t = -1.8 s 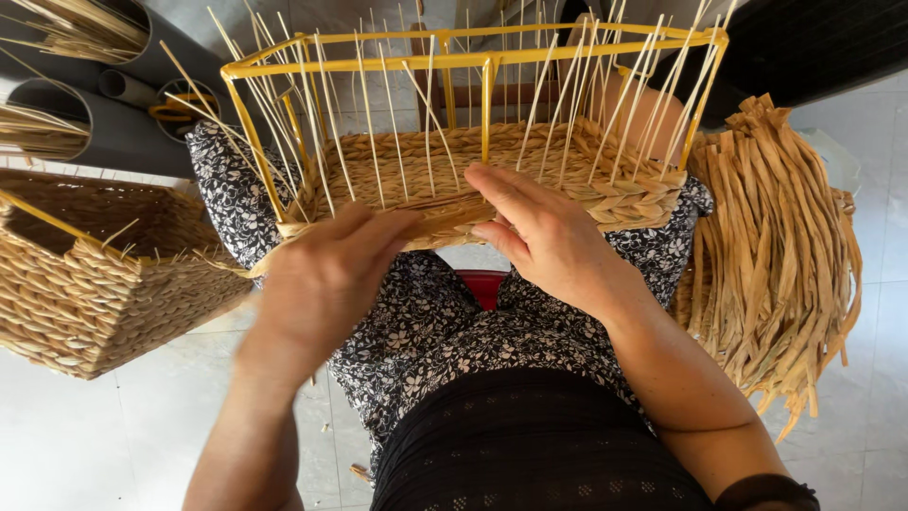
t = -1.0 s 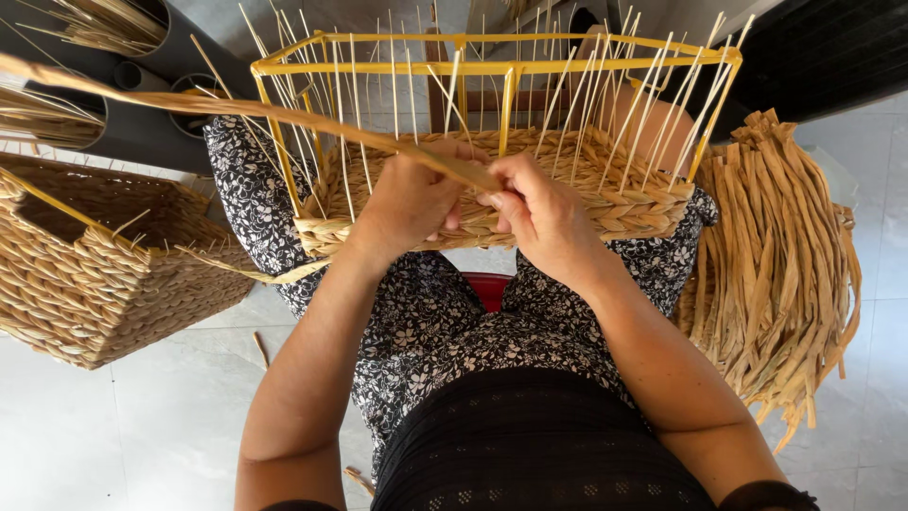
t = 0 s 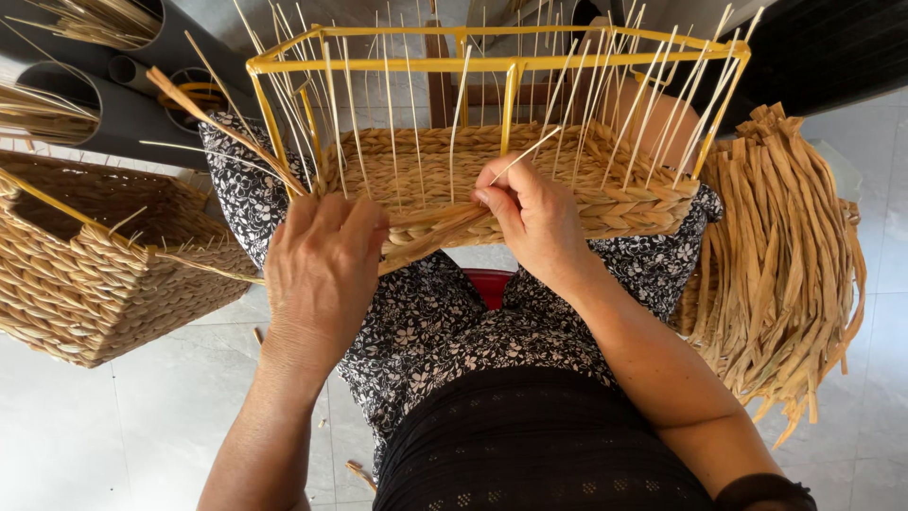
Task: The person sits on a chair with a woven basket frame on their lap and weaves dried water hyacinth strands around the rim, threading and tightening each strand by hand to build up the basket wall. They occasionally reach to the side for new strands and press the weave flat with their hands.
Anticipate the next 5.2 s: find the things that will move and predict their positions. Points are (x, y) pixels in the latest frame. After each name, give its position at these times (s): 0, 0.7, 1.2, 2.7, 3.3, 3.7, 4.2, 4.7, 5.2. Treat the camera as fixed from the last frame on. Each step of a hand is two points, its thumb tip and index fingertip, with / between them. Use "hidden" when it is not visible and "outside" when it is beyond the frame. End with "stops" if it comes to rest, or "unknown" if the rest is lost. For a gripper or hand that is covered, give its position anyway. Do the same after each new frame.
brown dried water hyacinth strand: (255, 149) (242, 142) (247, 153) (406, 204) (310, 265) (216, 245) (281, 133) (343, 69) (250, 213)
left hand: (380, 223)/(370, 224) (424, 213)/(410, 195) (419, 228)/(408, 226) (414, 209)/(391, 183) (424, 262)/(423, 194) (391, 222)/(382, 207) (416, 188)/(405, 198) (399, 171)/(426, 150) (383, 211)/(366, 192)
right hand: (479, 190)/(488, 183) (450, 216)/(452, 190) (464, 192)/(467, 175) (457, 198)/(450, 188) (459, 185)/(467, 171) (435, 227)/(428, 193) (440, 194)/(443, 186) (441, 181)/(440, 177) (429, 199)/(434, 186)

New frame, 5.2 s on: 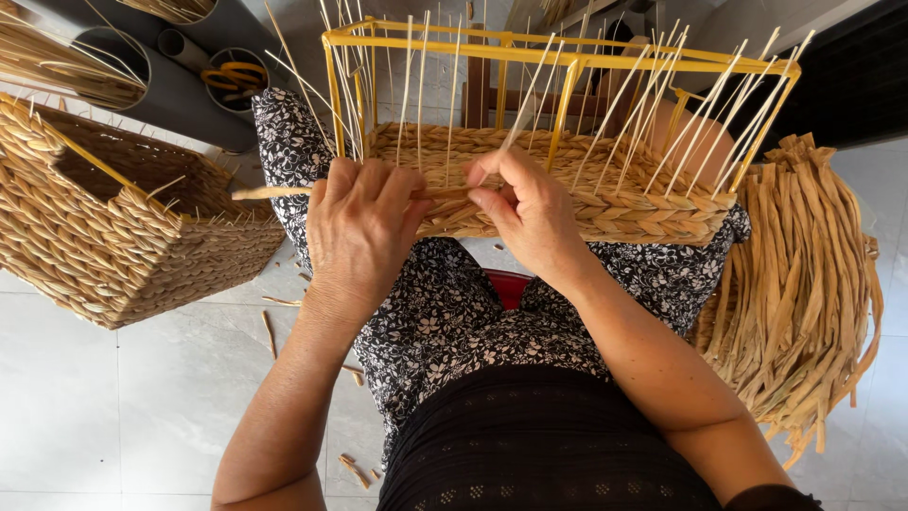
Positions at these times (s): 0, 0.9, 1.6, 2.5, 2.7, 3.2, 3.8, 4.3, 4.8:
woven basket with yellow wire frame: (550, 148) (548, 144) (549, 144) (554, 145) (553, 146) (548, 149) (541, 157) (553, 175) (549, 170)
brown dried water hyacinth strand: (305, 192) (278, 218) (259, 144) (413, 204) (395, 202) (302, 208) (342, 212) (363, 249) (346, 240)
left hand: (427, 203)/(416, 182) (432, 207)/(431, 193) (431, 161)/(446, 122) (408, 211)/(399, 194) (377, 201)/(372, 199) (259, 216)/(254, 200) (353, 222)/(340, 200) (373, 264)/(362, 243) (337, 225)/(336, 207)
right hand: (471, 195)/(478, 183) (451, 215)/(449, 180) (464, 181)/(467, 170) (451, 191)/(447, 179) (448, 180)/(453, 174) (677, 142)/(671, 131) (727, 186)/(742, 158) (744, 191)/(750, 164) (755, 182)/(760, 154)

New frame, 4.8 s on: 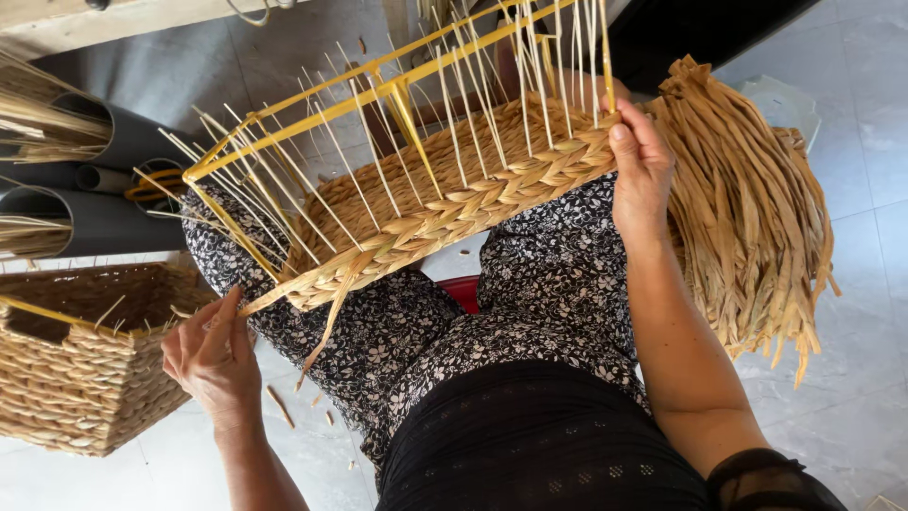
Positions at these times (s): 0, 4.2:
woven basket with yellow wire frame: (423, 170) (384, 143)
left hand: (239, 291)/(230, 275) (130, 268)/(129, 251)
right hand: (614, 114)/(610, 85) (680, 142)/(692, 129)

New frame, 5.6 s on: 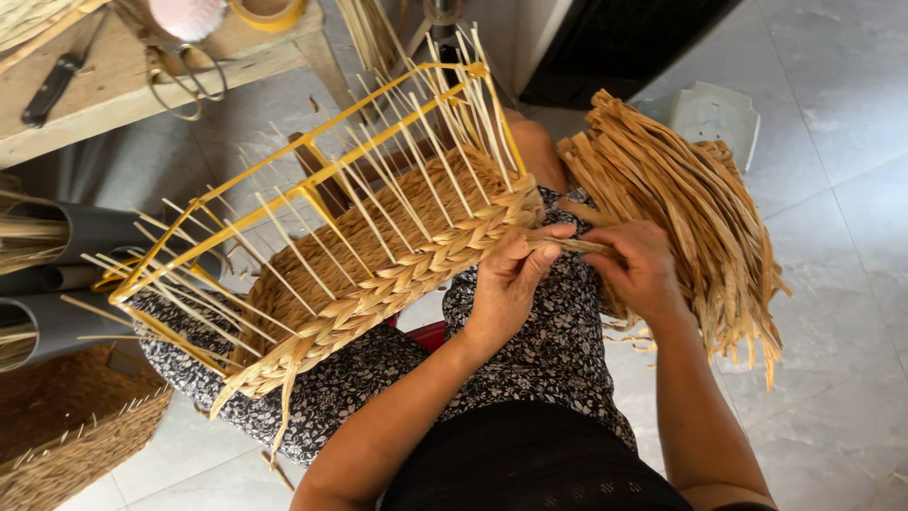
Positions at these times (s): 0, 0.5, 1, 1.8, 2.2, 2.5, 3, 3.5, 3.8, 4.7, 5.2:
woven basket with yellow wire frame: (348, 241) (348, 241) (348, 241) (333, 232) (337, 232) (329, 237) (337, 233) (313, 244) (325, 237) (332, 232) (330, 231)
long dried water hyacinth strand: (570, 244) hidden hidden (173, 429) (183, 414) (177, 418) (172, 420) (126, 453) (138, 452) (151, 438) (156, 453)
right hand: (595, 252)/(594, 234) (622, 211)/(625, 204) (490, 216)/(482, 210) (310, 326)/(311, 317) (315, 344)/(311, 340) (289, 342)/(288, 339) (278, 303)/(286, 296) (267, 350)/(252, 335) (270, 329)/(264, 322) (270, 325)/(264, 321) (266, 311)/(269, 306)

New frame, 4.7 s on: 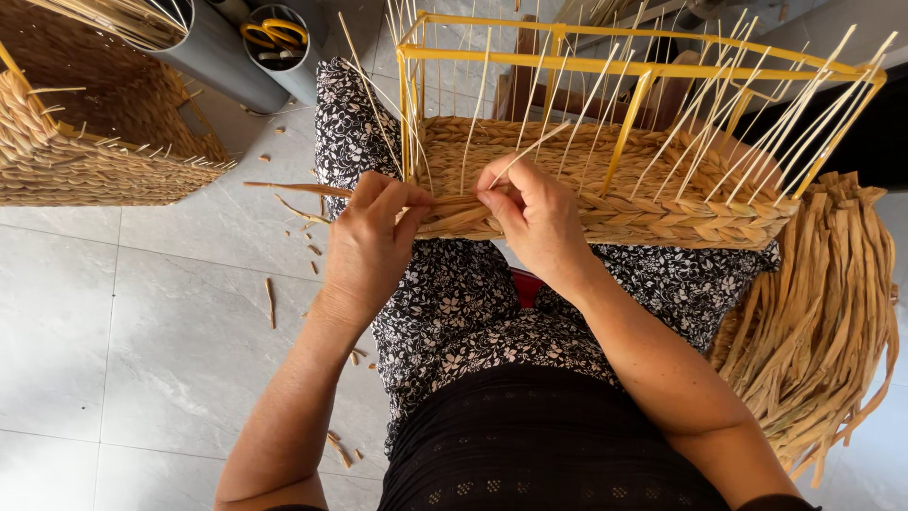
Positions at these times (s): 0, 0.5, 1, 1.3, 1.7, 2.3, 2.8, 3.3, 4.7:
long dried water hyacinth strand: (333, 221) (336, 238) (282, 190) (393, 108) (389, 94) (350, 119) (424, 206) (428, 207) (397, 210)
left hand: (424, 205)/(421, 195) (435, 210)/(440, 198) (445, 206)/(430, 188) (446, 184)/(457, 169) (424, 127)/(454, 146) (451, 211)/(449, 168) (412, 203)/(392, 202) (428, 211)/(415, 203) (397, 186)/(381, 142)
right hand: (482, 192)/(486, 186) (492, 177)/(499, 176) (458, 206)/(465, 188) (468, 194)/(475, 182) (480, 183)/(481, 176) (466, 185)/(457, 177) (460, 182)/(469, 173) (452, 196)/(455, 179) (437, 186)/(425, 166)

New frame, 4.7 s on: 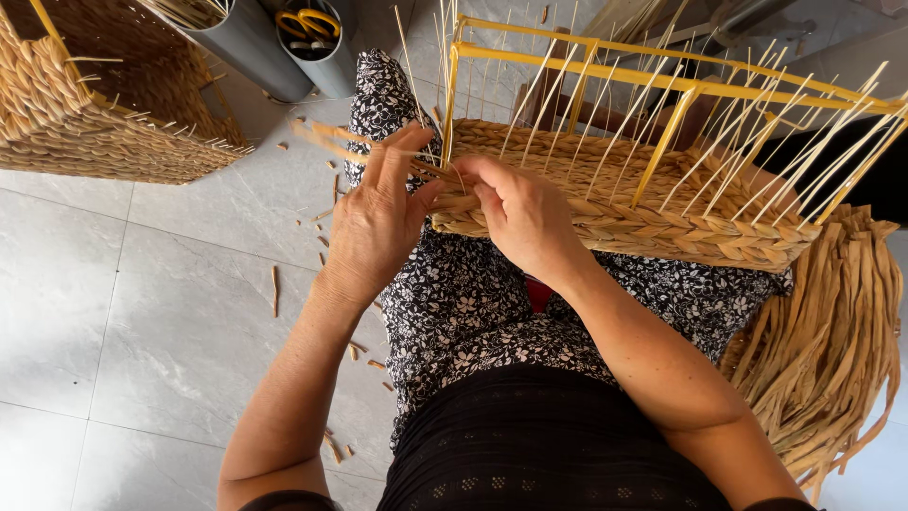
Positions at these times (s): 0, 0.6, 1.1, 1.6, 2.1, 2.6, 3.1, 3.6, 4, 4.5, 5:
long dried water hyacinth strand: (433, 210) (434, 211) (291, 224) (371, 102) (425, 64) (418, 54) (514, 45) (259, 189) (256, 178) (379, 177) (379, 177)
thin pale stick: hidden hidden hidden hidden hidden hidden hidden (619, 139) (619, 139) (620, 131) outside
left hand: (435, 186)/(424, 142) (440, 231)/(430, 196) (432, 203)/(431, 189) (447, 192)/(438, 181) (439, 143)/(465, 133) (441, 151)/(461, 148) (399, 138)/(412, 136) (267, 132)/(285, 120) (213, 160)/(283, 186) (511, 271)/(517, 240) (501, 246)/(525, 217)
right hand: (470, 189)/(461, 169) (467, 182)/(476, 173) (443, 215)/(445, 181) (456, 180)/(471, 167) (455, 174)/(459, 160) (435, 197)/(447, 186) (569, 193)/(558, 185) (721, 209)/(716, 197) (752, 233)/(743, 224) (580, 210)/(587, 203) (713, 43)/(696, 36)

